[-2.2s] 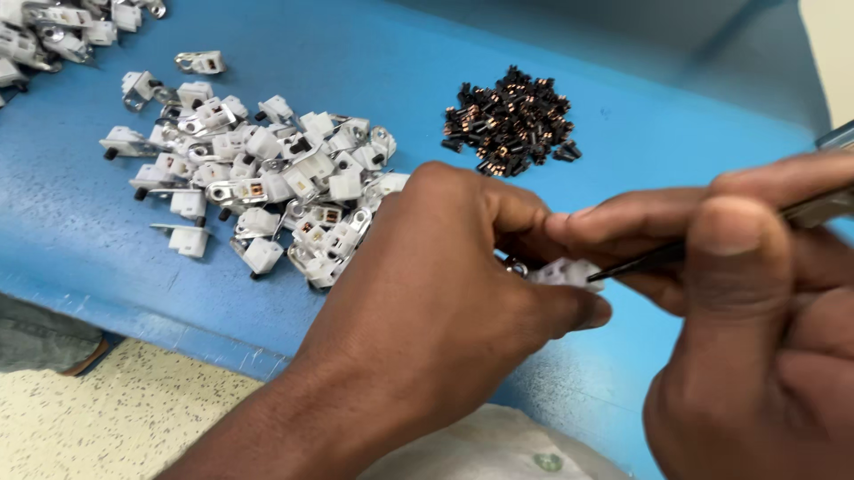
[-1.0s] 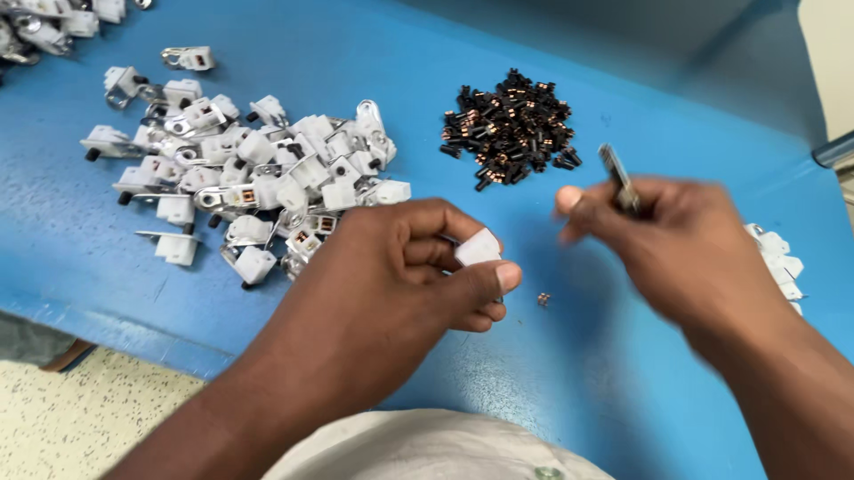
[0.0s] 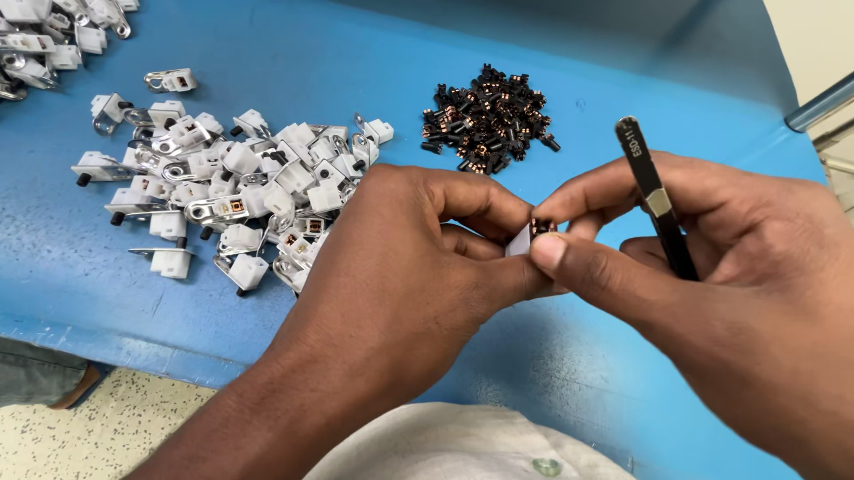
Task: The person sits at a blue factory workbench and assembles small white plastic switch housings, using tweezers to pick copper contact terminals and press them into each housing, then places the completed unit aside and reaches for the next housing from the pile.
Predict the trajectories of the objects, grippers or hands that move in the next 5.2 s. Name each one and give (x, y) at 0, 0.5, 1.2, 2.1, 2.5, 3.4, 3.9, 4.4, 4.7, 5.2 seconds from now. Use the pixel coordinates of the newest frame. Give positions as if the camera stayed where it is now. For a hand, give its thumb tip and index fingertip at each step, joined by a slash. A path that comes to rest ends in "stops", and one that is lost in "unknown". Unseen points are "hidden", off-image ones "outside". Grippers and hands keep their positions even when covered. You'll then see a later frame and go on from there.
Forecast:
black tweezers: (658, 203) (730, 155) (664, 192) (647, 256) (605, 118) (664, 196) (716, 136) (648, 178) (781, 207) (742, 185)
white switch housing: (523, 241) (544, 241) (530, 257) (289, 141) stops
white switch housing: hidden hidden hidden (567, 270) (479, 240) (508, 232) (521, 230) (534, 223) (441, 194) hidden
black plunger with copper contacts: (548, 141) (548, 141) (548, 141) (548, 141) (542, 134) (541, 209) (535, 222) hidden hidden hidden
left hand: (564, 273)/(534, 265) (569, 279)/(549, 265) (550, 289)/(515, 289) (553, 292)/(531, 259) (474, 266)/(490, 236) (552, 255)/(529, 246) (543, 264)/(532, 253) (557, 255)/(545, 253) (450, 217)/(449, 192) (343, 169)/(333, 116)
right hand: (568, 258)/(569, 221) (820, 85)/(749, 81) (786, 173)/(727, 174) (598, 288)/(605, 280) (551, 150)/(566, 146) (573, 233)/(569, 209) (808, 46)/(719, 60) (726, 98)/(639, 132) (769, 149)/(739, 152) (664, 212)/(671, 202)

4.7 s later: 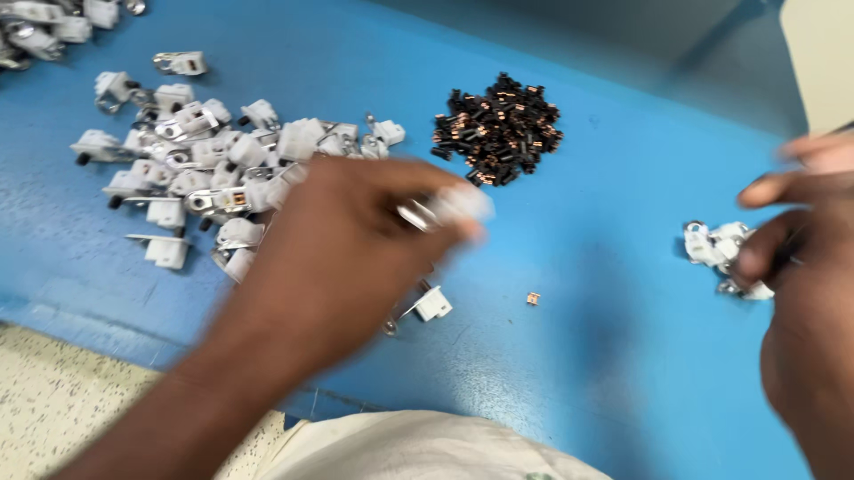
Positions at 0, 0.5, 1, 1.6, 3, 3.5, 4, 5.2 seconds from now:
black tweezers: (790, 247) (751, 219) (522, 161) (589, 180) (682, 200) (661, 225) (799, 276) (490, 172)
white switch housing: hidden (686, 228) (441, 248) (452, 250) (545, 272) (539, 283) (304, 134) hidden
white switch housing: hidden hidden hidden hidden hidden hidden (751, 270) (464, 268)
black plunger with copper contacts: hidden hidden hidden (502, 179) (545, 265) hidden hidden hidden
left hand: (458, 231)/(458, 204) (353, 172)/(347, 116) (459, 277)/(453, 266) (469, 274)/(468, 260) (561, 304)/(547, 280) (551, 308)/(535, 281) (298, 128)/(279, 128) (488, 284)/(491, 262)
right hand: (784, 188)/(753, 187) (670, 239)/(678, 229) (481, 179)/(490, 203) (525, 188)/(520, 194) (818, 122)/(729, 102) (775, 227)/(693, 231) (745, 289)/(776, 259) (488, 194)/(487, 176)

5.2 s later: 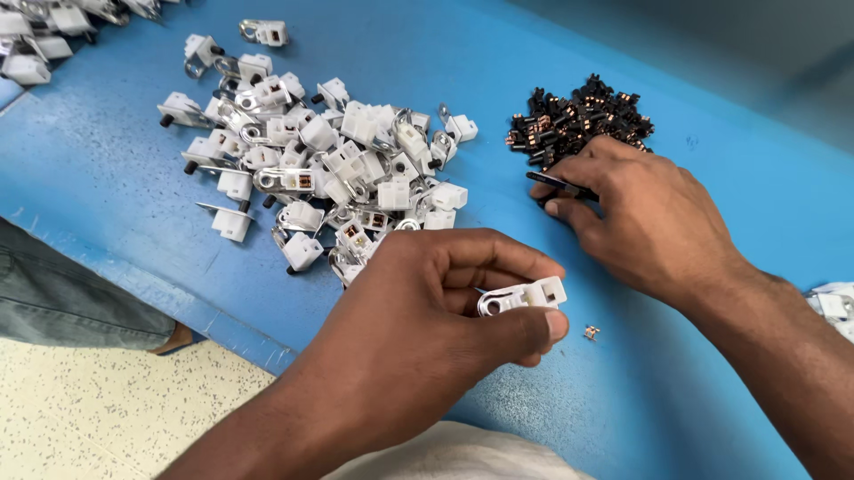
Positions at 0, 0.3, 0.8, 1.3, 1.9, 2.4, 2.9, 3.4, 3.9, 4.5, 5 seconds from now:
black tweezers: (563, 185) (574, 215) (627, 221) (741, 278) (703, 300) (843, 256) (816, 256) outside (638, 202) (574, 165) (711, 234)
white switch housing: (528, 296) (536, 304) (528, 305) (550, 284) (576, 293) (593, 296) (552, 263) hidden hidden hidden hidden
white switch housing: hidden hidden hidden hidden hidden hidden hidden (813, 270) (488, 239) (511, 268) (523, 286)
black plunger with copper contacts: hidden hidden (563, 222) (603, 282) (602, 295) (622, 297) hidden hidden hidden hidden hidden
black plunger with copper contacts: hidden hidden hidden hidden hidden hidden hidden hidden hidden (546, 185) (591, 240)
left hand: (556, 322)/(557, 292) (568, 340)/(563, 314) (553, 346)/(545, 334) (571, 316)/(567, 282) (601, 335)/(599, 313) (615, 339)/(611, 321) (566, 287)/(559, 252) (359, 84)/(327, 55) (528, 247)/(512, 227) (540, 292)/(527, 283) (544, 327)/(530, 305)
right hand: (557, 208)/(558, 188) (556, 231)/(559, 207) (567, 241)/(570, 235) (639, 314)/(642, 298) (663, 266)/(642, 294) outside/(846, 161) outside (803, 277)/(813, 260) (577, 209)/(581, 211) (560, 201)/(574, 179) (611, 267)/(617, 252)

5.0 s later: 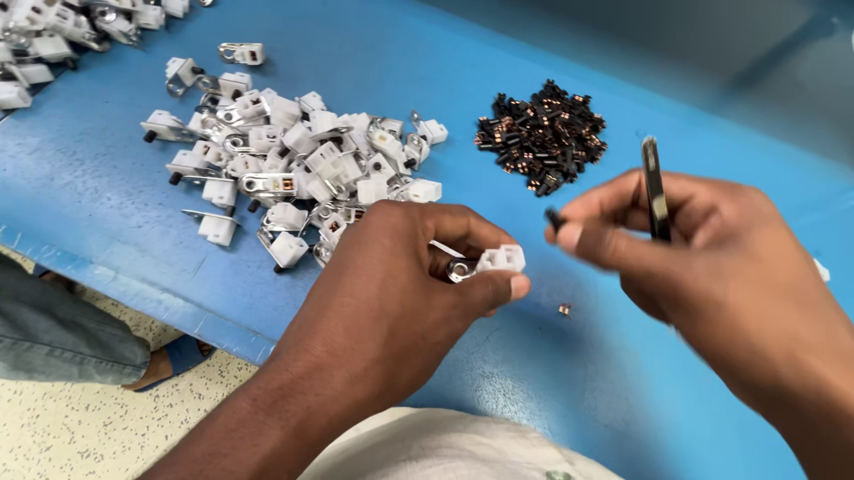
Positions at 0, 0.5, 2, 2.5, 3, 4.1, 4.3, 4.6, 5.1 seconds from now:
black tweezers: (657, 204) (647, 280) (804, 187) (794, 282) (839, 283) (711, 266) (631, 257) (598, 173) (570, 190)
white switch housing: (495, 261) (521, 287) (557, 285) (484, 195) hidden hidden hidden hidden hidden
white switch housing: hidden hidden hidden hidden (770, 284) (648, 260) (550, 270) (476, 256) (481, 277)
black plunger with copper contacts: (555, 220) (556, 286) (581, 284) hidden hidden hidden hidden hidden hidden
left hand: (516, 294)/(504, 280) (564, 310)/(548, 282) (597, 313)/(573, 289) (512, 206)/(490, 179) (372, 107)/(342, 71) (530, 157)/(518, 65) (581, 289)/(563, 258) (494, 271)/(492, 280) (505, 295)/(496, 294)
right hand: (574, 242)/(580, 229) (574, 309)/(570, 255) (766, 160)/(713, 155) (823, 216)/(797, 217) (762, 294)/(781, 285) (648, 281)/(657, 274) (583, 296)/(590, 274) (554, 206)/(564, 191) (541, 195)/(548, 186)

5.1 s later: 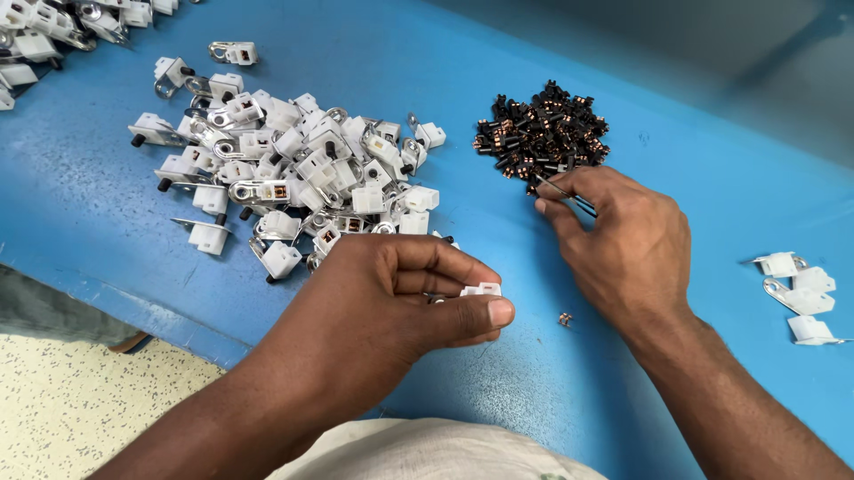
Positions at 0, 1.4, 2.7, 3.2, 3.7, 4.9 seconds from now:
black tweezers: (571, 197) (583, 209) (806, 204) outside (610, 185) (786, 358)
white switch housing: (479, 292) (498, 301) (552, 282) (566, 280) (342, 138) hidden
black plunger with copper contacts: hidden (551, 222) (572, 277) hidden hidden hidden
black plunger with copper contacts: hidden hidden hidden hidden (556, 189) (698, 330)
left hand: (504, 313)/(495, 308) (523, 333)/(511, 313) (576, 325)/(561, 299) (601, 321)/(587, 301) (370, 151)/(348, 146) (616, 291)/(607, 263)
right hand: (541, 203)/(549, 193) (551, 234)/(562, 227) outside/(824, 141) (788, 159)/(773, 146) (573, 195)/(586, 201) (701, 343)/(714, 343)

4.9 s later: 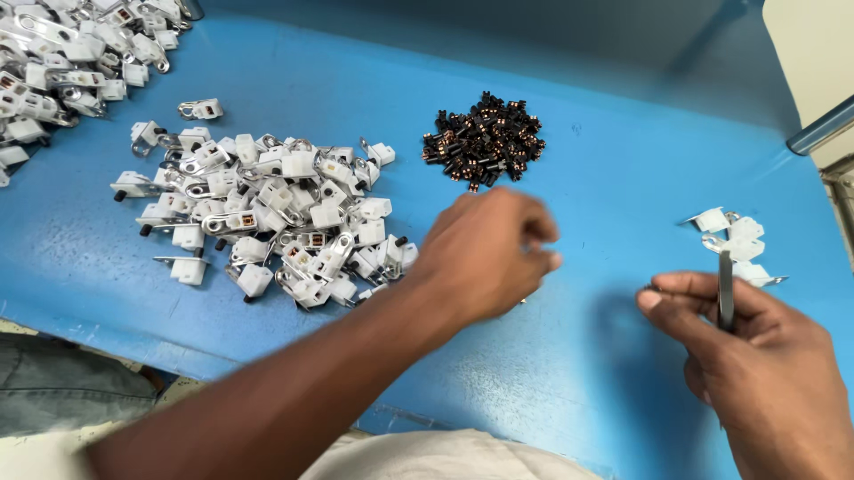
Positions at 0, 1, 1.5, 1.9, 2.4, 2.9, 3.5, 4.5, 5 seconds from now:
black tweezers: (725, 300) (819, 257) (724, 225) (670, 206) (686, 295) (664, 214) (812, 290) (631, 298) (547, 158)
white switch housing: hidden (621, 268) (551, 267) (527, 249) (539, 252) (555, 277) (305, 126) hidden hidden
white switch housing: hidden hidden hidden hidden hidden hidden (742, 248) (536, 290) (448, 281)
black plunger with copper contacts: (647, 289) (696, 240) (593, 236) (561, 231) (550, 243) (563, 265) hidden hidden hidden
left hand: (557, 262)/(550, 240) (656, 301)/(627, 260) (565, 299)/(559, 248) (529, 276)/(533, 228) (544, 287)/(551, 247) (566, 327)/(554, 273) (325, 160)/(313, 134) (576, 309)/(573, 285) (475, 284)/(457, 287)
right hand: (650, 300)/(665, 299) (731, 245)/(722, 226) (615, 254)/(607, 224) (580, 244)/(569, 216) (677, 234)/(650, 247) (758, 148)/(665, 157) (787, 269)/(783, 264) (620, 270)/(606, 334) (513, 179)/(529, 169)

